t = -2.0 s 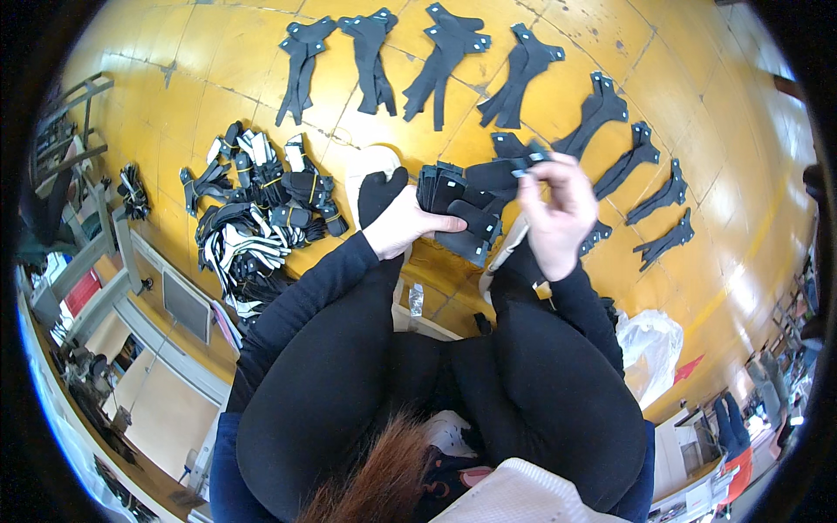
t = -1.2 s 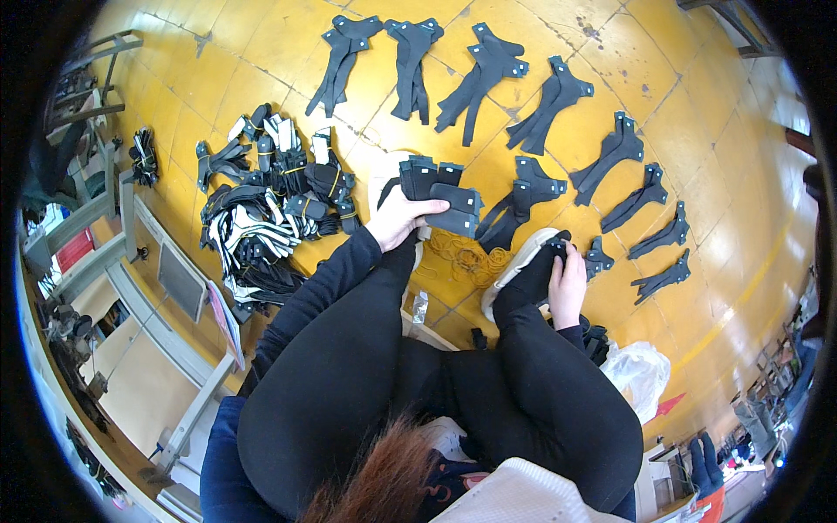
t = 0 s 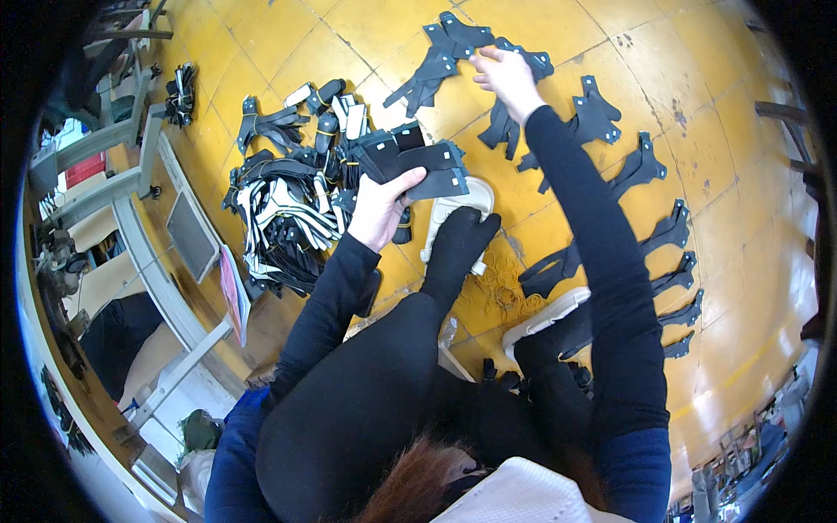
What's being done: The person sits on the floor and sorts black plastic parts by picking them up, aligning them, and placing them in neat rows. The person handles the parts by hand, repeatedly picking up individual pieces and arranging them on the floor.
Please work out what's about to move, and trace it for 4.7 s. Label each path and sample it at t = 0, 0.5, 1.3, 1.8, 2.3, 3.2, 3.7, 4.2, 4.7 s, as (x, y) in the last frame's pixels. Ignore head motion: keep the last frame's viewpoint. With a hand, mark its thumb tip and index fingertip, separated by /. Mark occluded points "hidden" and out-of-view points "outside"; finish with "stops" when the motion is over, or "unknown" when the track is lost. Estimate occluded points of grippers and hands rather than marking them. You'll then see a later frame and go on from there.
stack of black flat tabs: (409, 160) (449, 181) (432, 173) (444, 172) (456, 181) (480, 208) (458, 198) (473, 212) (477, 212)
black flat tab: hidden hidden hidden hidden hidden hidden (482, 171) (565, 140) (564, 141)
left hand: (419, 173)/(414, 155) (460, 191)/(457, 167) (450, 181)/(444, 158) (458, 188)/(453, 160) (469, 194)/(464, 169) (491, 230)/(491, 199) (474, 218)/(472, 183) (480, 227)/(476, 193) (484, 229)/(482, 195)
right hand: (469, 62)/(475, 55) (469, 151)/(462, 141) (516, 156)/(518, 153) (498, 175)/(506, 165) (493, 182)/(499, 157) (487, 181)/(489, 167) (478, 193)/(489, 189) (575, 141)/(576, 126) (522, 164)/(516, 141)

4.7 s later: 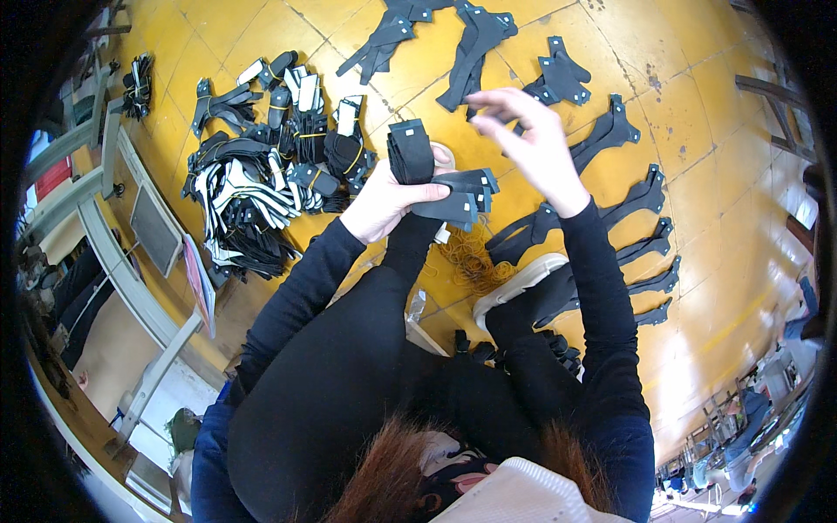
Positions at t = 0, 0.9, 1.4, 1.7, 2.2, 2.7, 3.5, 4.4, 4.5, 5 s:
stack of black flat tabs: (437, 177) (427, 170) (375, 133) (376, 131) (376, 132) (444, 189) (439, 185) (436, 181) (428, 178) (430, 178)
left hand: (445, 194)/(443, 159) (441, 191)/(439, 142) (393, 140)/(369, 106) (385, 133)/(363, 102) (393, 137)/(367, 102) (453, 202)/(451, 150) (447, 192)/(451, 159) (444, 186)/(445, 155) stops
right hand: (484, 124)/(478, 100) (439, 140)/(430, 112) (441, 146)/(447, 129) (439, 154)/(445, 145) (482, 121)/(479, 120) (448, 134)/(443, 107) (442, 147)/(443, 130) (435, 152)/(446, 139) stops

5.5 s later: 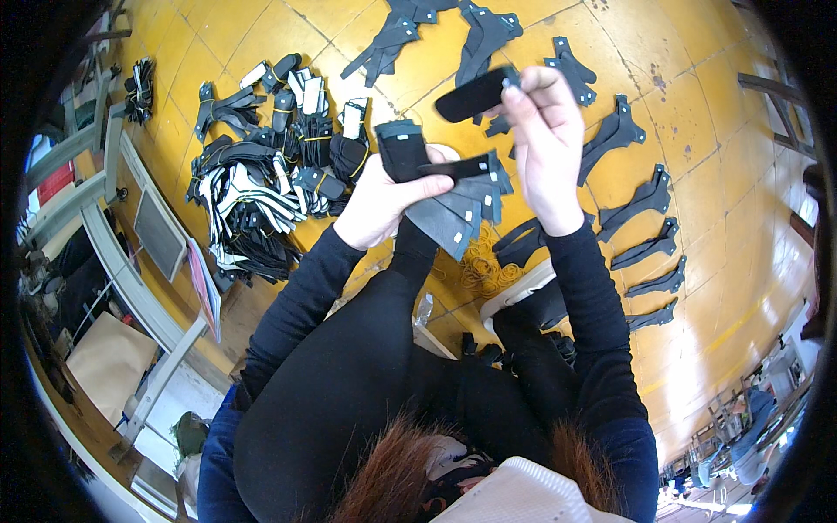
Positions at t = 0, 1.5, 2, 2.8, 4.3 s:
stack of black flat tabs: (438, 179) (361, 124) (419, 152) (419, 170) (488, 184)
black flat tab: (476, 95) (494, 252) (584, 273) (538, 265) (646, 247)
left hand: (446, 184)/(443, 161) (365, 129)/(356, 116) (408, 169)/(414, 152) (419, 175)/(419, 153) (492, 197)/(485, 165)
right hand: (503, 95)/(512, 87) (498, 250)/(525, 245) (589, 281)/(593, 273) (545, 273)/(550, 266) (563, 230)/(566, 193)

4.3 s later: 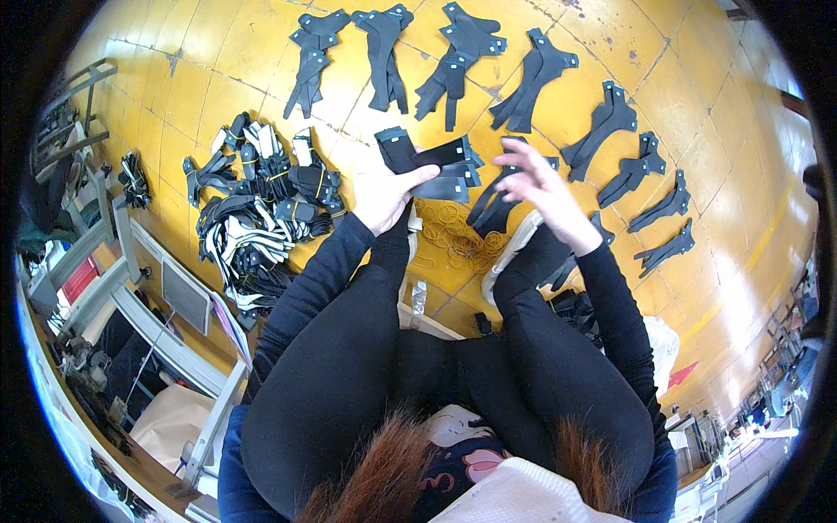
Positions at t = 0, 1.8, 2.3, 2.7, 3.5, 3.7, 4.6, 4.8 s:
stack of black flat tabs: (428, 162) (436, 166) (414, 154) (401, 179) (409, 179) (405, 181) (451, 142) (450, 140)
black tab with white backing: hidden (487, 82) (487, 82) (487, 82) (487, 82) (484, 79) (492, 149) (495, 141)
black flat tab: hidden hidden (546, 208) (626, 195) (633, 170) stops
left hand: (435, 172)/(420, 146) (442, 174)/(432, 158) (415, 161)/(406, 151) (401, 182)/(395, 175) (411, 183)/(402, 177) (410, 185)/(402, 179) (460, 150)/(455, 135) (450, 149)/(444, 136)
right hand: (514, 180)/(510, 145) (516, 179)/(511, 168) (505, 192)/(515, 192) (609, 190)/(613, 175) (509, 96)/(511, 74) (493, 86)/(503, 63) (537, 141)/(506, 126) (530, 142)/(529, 111)

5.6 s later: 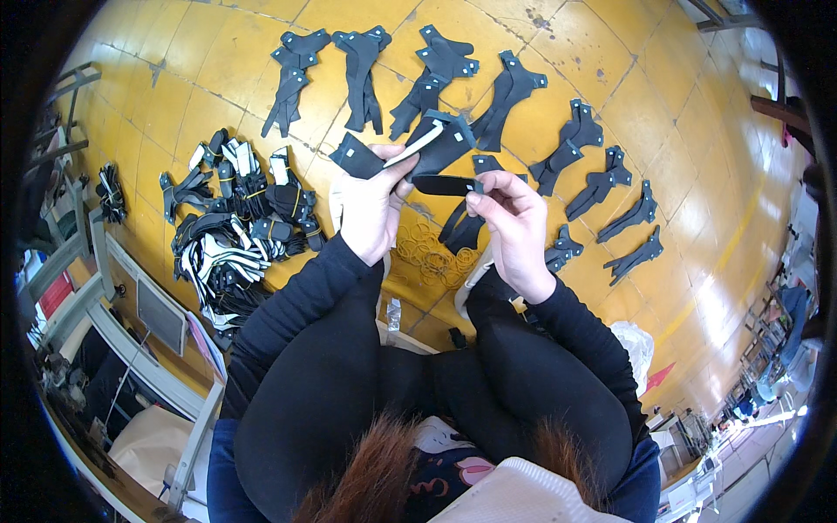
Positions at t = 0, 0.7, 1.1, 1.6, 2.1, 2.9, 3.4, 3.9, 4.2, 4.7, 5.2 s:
stack of black flat tabs: (405, 148) (426, 159) (441, 157) (431, 172) (434, 194) (433, 232) (437, 219) (438, 207) (456, 227) (451, 228) (448, 208)
left hand: (406, 159)/(391, 148) (403, 153)/(405, 143) (412, 190)/(420, 167) (408, 181)/(430, 173) (435, 184)/(458, 177) (432, 198)/(463, 206) (448, 197)/(457, 181) (454, 216)/(468, 193) (464, 233)/(488, 229) (477, 256)/(481, 261) (463, 219)/(483, 203)
right hand: (472, 199)/(478, 189) (475, 172)/(471, 164) (455, 165)/(451, 148) (443, 176)/(447, 142) (432, 230)/(431, 148) (439, 226)/(438, 155) (429, 254)/(408, 191) (429, 248)/(431, 161) (444, 206)/(443, 192) (439, 227)/(438, 209) (457, 188)/(458, 167)

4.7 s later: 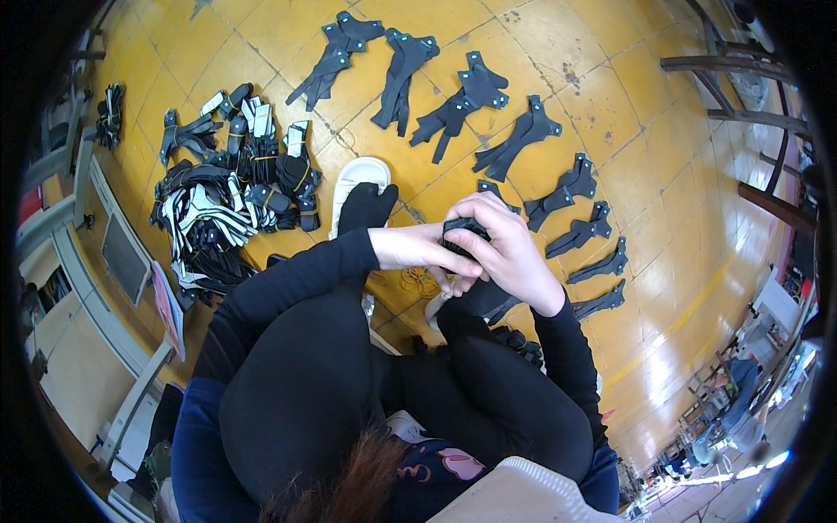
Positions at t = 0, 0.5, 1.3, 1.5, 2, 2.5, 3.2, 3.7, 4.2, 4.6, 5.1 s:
stack of black flat tabs: (463, 238) (464, 220) (462, 209) (461, 208) (470, 219) (471, 229) (464, 243) (465, 250) (468, 253) (466, 245) (460, 241)
left hand: (480, 268)/(478, 274) (477, 232)/(494, 223) (473, 225)/(481, 197) (473, 225)/(481, 198) (477, 236)/(484, 204) (477, 250)/(482, 225) (470, 264)/(474, 236) (467, 269)/(475, 226) (470, 278)/(478, 230) (465, 269)/(475, 230) (458, 269)/(463, 236)
right hand: (456, 234)/(457, 218) (478, 203)/(481, 186) (495, 202)/(505, 201) (498, 205)/(510, 205) (496, 202)/(495, 194) (523, 194)/(526, 178) (474, 217)/(474, 200) (478, 221)/(484, 215) (495, 212)/(498, 212) (484, 219)/(494, 203) (476, 225)/(487, 215)

